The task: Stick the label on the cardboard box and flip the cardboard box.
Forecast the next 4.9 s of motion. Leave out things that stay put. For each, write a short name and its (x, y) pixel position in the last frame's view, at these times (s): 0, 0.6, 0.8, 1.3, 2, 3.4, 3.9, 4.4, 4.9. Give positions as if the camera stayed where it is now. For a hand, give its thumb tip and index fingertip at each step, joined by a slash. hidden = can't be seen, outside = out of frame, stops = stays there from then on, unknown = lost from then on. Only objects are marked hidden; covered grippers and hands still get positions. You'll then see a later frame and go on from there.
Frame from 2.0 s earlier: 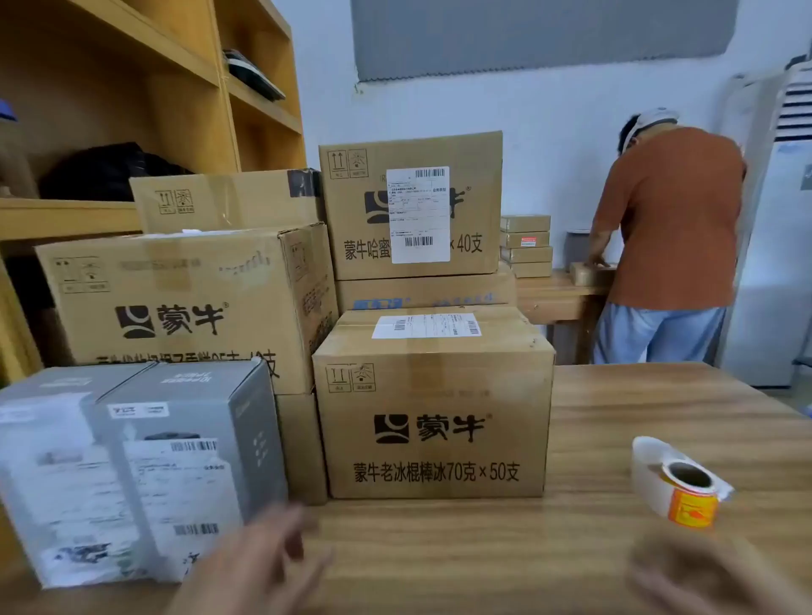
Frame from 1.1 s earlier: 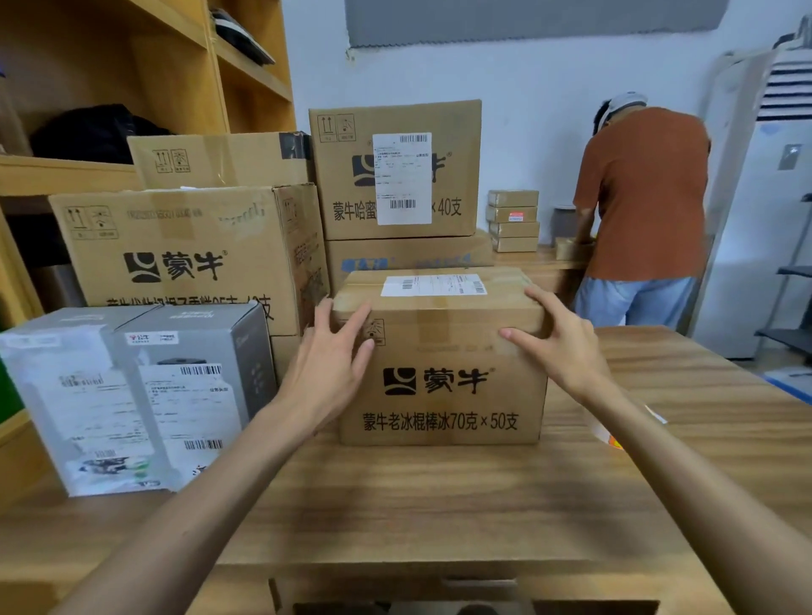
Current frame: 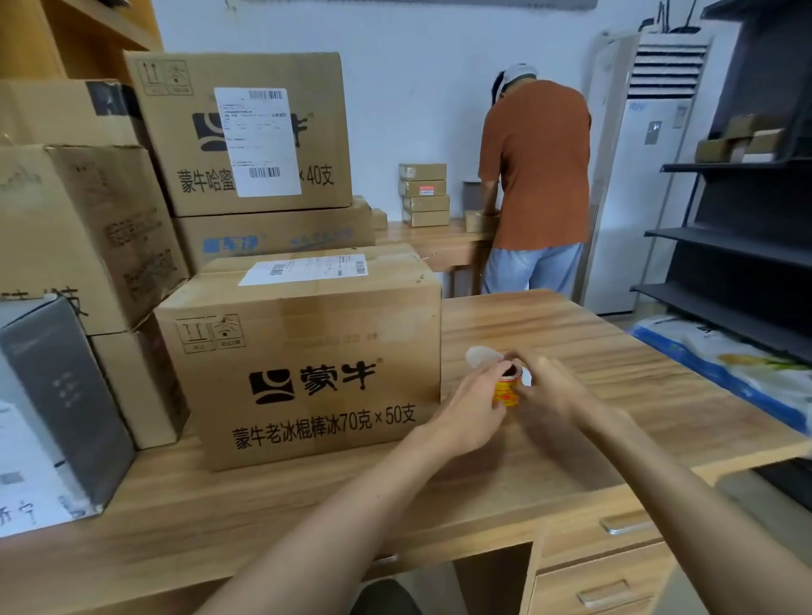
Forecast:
roll of orange labels: (507, 383) (538, 399) (552, 414) (543, 417) stops
orange fragile sticker: hidden (521, 409) (533, 426) (525, 434) (530, 444) (576, 435) (524, 401) (328, 375) (223, 378)
left hand: (493, 402)/(509, 359) (500, 403)/(505, 404) (515, 421)/(518, 426) (505, 423)/(509, 434) (513, 430)/(522, 437) (507, 413)/(509, 417) (506, 368)/(504, 392) (314, 373)/(318, 379) (195, 373)/(203, 379)
right hand: (514, 390)/(502, 366) (534, 409)/(546, 397) (545, 425)/(559, 413) (540, 425)/(556, 402) (522, 438)/(540, 442) (600, 437)/(599, 449) (535, 402)/(546, 413) (336, 386)/(358, 397) (247, 371)/(253, 380)

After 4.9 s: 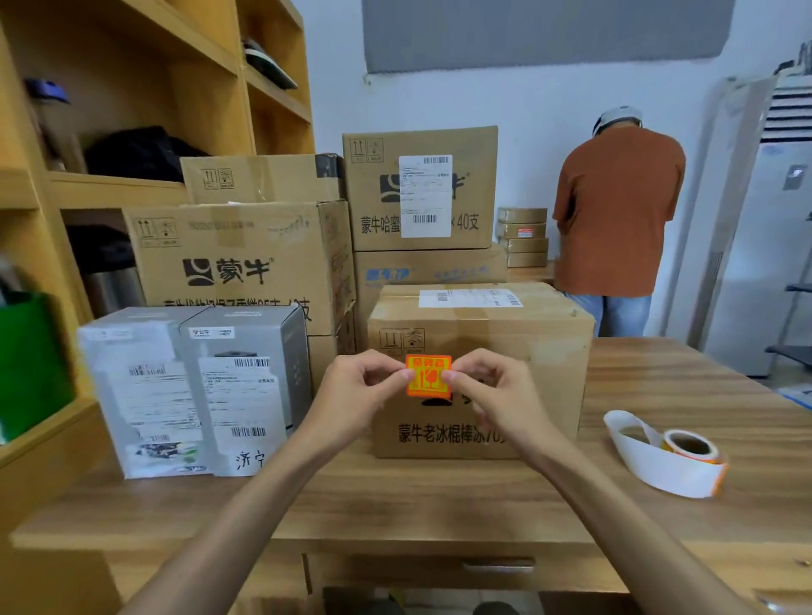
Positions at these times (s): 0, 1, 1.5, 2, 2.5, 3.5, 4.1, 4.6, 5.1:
cardboard box printed 70克×50支: (480, 372) (480, 372) (480, 372) (480, 372) (480, 372) (494, 389) (503, 408) (469, 403) (465, 381)
orange fragile sticker: (429, 375) (387, 345) (389, 346) (398, 353) (398, 350) (441, 372) (498, 391) hidden hidden
left hand: (409, 369)/(413, 374) (376, 338)/(373, 345) (378, 333)/(363, 306) (386, 335)/(387, 317) (401, 362)/(388, 315) (427, 383)/(427, 335) (389, 319)/(401, 305) (413, 367)/(398, 332) (412, 346)/(403, 316)
right hand: (448, 372)/(452, 380) (403, 338)/(408, 346) (414, 326)/(434, 323) (413, 334)/(430, 319) (409, 363)/(433, 320) (450, 363)/(459, 327) (471, 396)/(511, 344) (545, 380)/(545, 332) (535, 347)/(529, 317)

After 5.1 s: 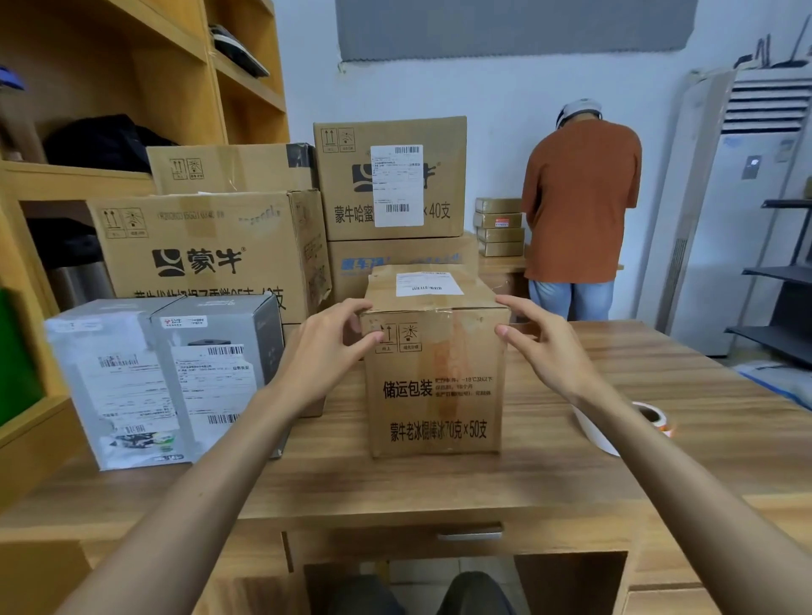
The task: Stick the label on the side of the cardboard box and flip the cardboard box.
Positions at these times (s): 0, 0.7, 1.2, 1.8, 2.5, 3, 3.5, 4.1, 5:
roll of orange labels: (644, 426) (644, 426) (645, 430) (620, 433) (607, 431) (610, 433) (611, 432) (609, 432) (602, 433)
orange fragile sticker: hidden hidden hidden (610, 439) (594, 445) (595, 452) (596, 451) (598, 443) (587, 395)
left hand: (383, 330)/(374, 301) (526, 380)/(527, 361) (610, 433)/(608, 421) (545, 409)/(543, 416) (572, 430)/(574, 435) (582, 435)/(588, 443) (589, 439)/(600, 448) (572, 427)/(580, 432) (571, 373)/(576, 384)
right hand: (499, 328)/(494, 300) (578, 379)/(587, 376) (652, 440)/(641, 424) (618, 437)/(617, 422) (599, 436)/(614, 431) (590, 443)/(605, 448) (593, 442)/(600, 450) (620, 447)/(619, 453) (600, 401)/(608, 409)

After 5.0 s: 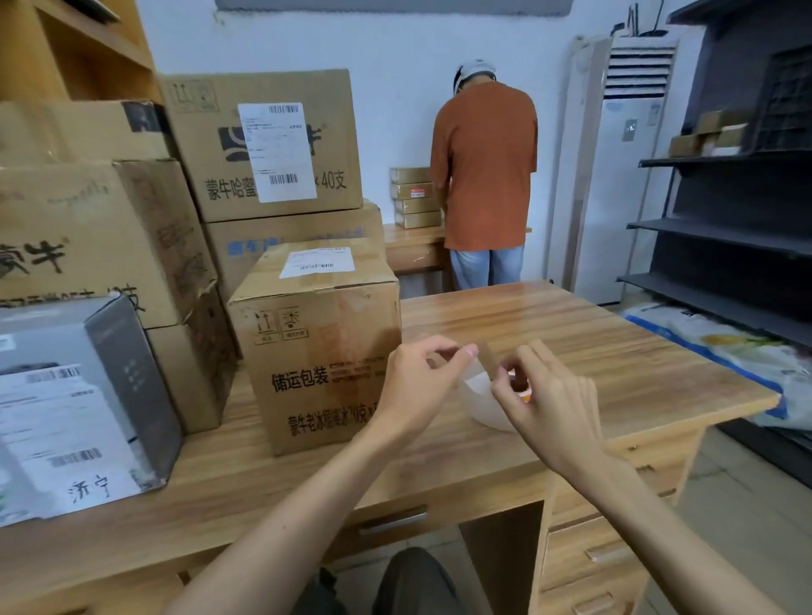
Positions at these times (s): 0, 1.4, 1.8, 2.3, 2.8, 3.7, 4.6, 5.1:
orange fragile sticker: (488, 365) (262, 330) (264, 326) (261, 324) (267, 326) (268, 327) (244, 322) (224, 314)
left hand: (472, 345)/(477, 356) (250, 327)/(249, 334) (250, 321)/(248, 333) (241, 312)/(222, 282) (253, 315)/(245, 293) (256, 329)/(241, 292) (233, 312)/(221, 283) (320, 361)/(262, 325)
right hand: (500, 370)/(509, 376) (280, 317)/(288, 326) (282, 312)/(291, 324) (282, 306)/(305, 286) (275, 309)/(303, 290) (275, 325)/(307, 294) (324, 326)/(324, 292) (430, 248)/(443, 262)

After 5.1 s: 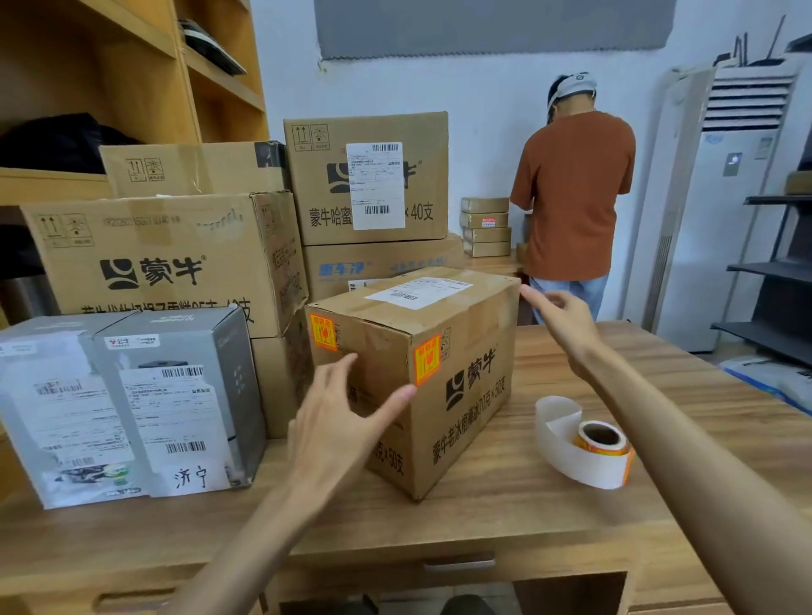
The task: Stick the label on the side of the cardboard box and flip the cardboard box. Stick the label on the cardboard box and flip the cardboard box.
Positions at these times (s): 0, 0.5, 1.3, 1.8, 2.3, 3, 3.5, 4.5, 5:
cardboard box printed 70克×50支: (416, 374) (441, 371) (596, 318) (607, 310) (613, 305) stops
cardboard box printed 40支: (369, 179) (369, 179) (369, 179) (369, 179) (369, 179) (369, 179) (371, 187) (436, 164) (432, 280)
orange fragile sticker: (428, 359) (405, 358) (532, 290) (552, 285) (562, 285) (572, 279) stops
orange fragile sticker: (324, 332) (335, 318) hidden hidden hidden hidden hidden hidden hidden
left hand: (414, 389)/(356, 346) (411, 391)/(353, 337) (547, 322)/(520, 273) (559, 312)/(539, 273) (563, 308)/(545, 276) (376, 247)/(364, 233) (322, 144)/(300, 99) (360, 110)/(341, 61) (357, 239)/(339, 188)
right hand: (520, 284)/(529, 299) (523, 288)/(525, 307) (675, 280)/(689, 281) (662, 306)/(684, 291) (676, 304)/(711, 302) (461, 249)/(478, 249) (430, 175)/(459, 156) (494, 143)/(528, 125) (509, 266)/(541, 241)

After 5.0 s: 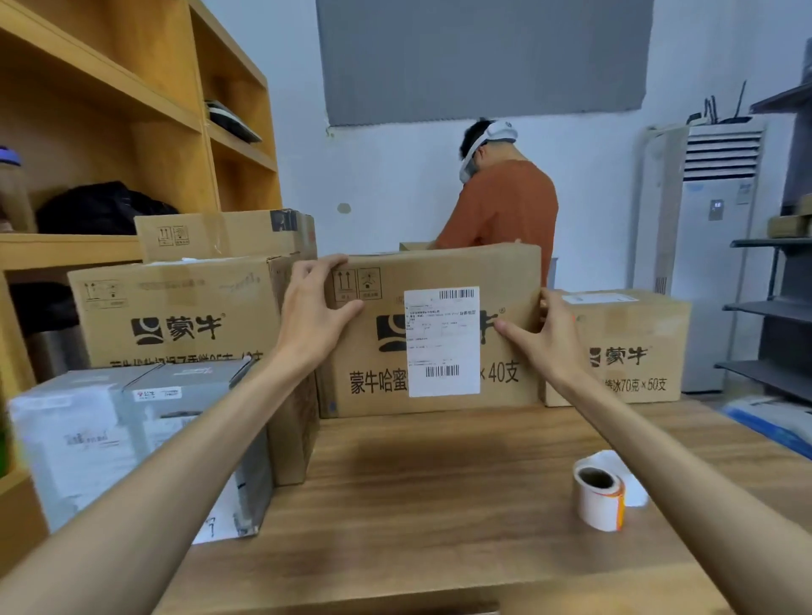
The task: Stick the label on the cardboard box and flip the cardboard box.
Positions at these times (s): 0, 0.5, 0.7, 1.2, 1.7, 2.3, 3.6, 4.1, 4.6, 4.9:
cardboard box printed 40支: (429, 332) (430, 416) (441, 418) stops
left hand: (360, 298)/(345, 256) (360, 397)/(350, 357) (372, 411)/(363, 369) (451, 429)/(457, 414) (599, 501)/(601, 483) (575, 501)/(583, 479) (571, 491)/(583, 441) (569, 496)/(576, 503) (573, 496)/(579, 507) (574, 498)/(593, 510)
right hand: (497, 320)/(526, 296) (489, 409)/(517, 381) (501, 420)/(530, 388) (579, 463)/(588, 450) (622, 505)/(611, 492) (598, 501)/(597, 491) (609, 501)/(611, 496) (607, 499)/(609, 490) (581, 513)/(598, 515) (578, 507)/(597, 515)

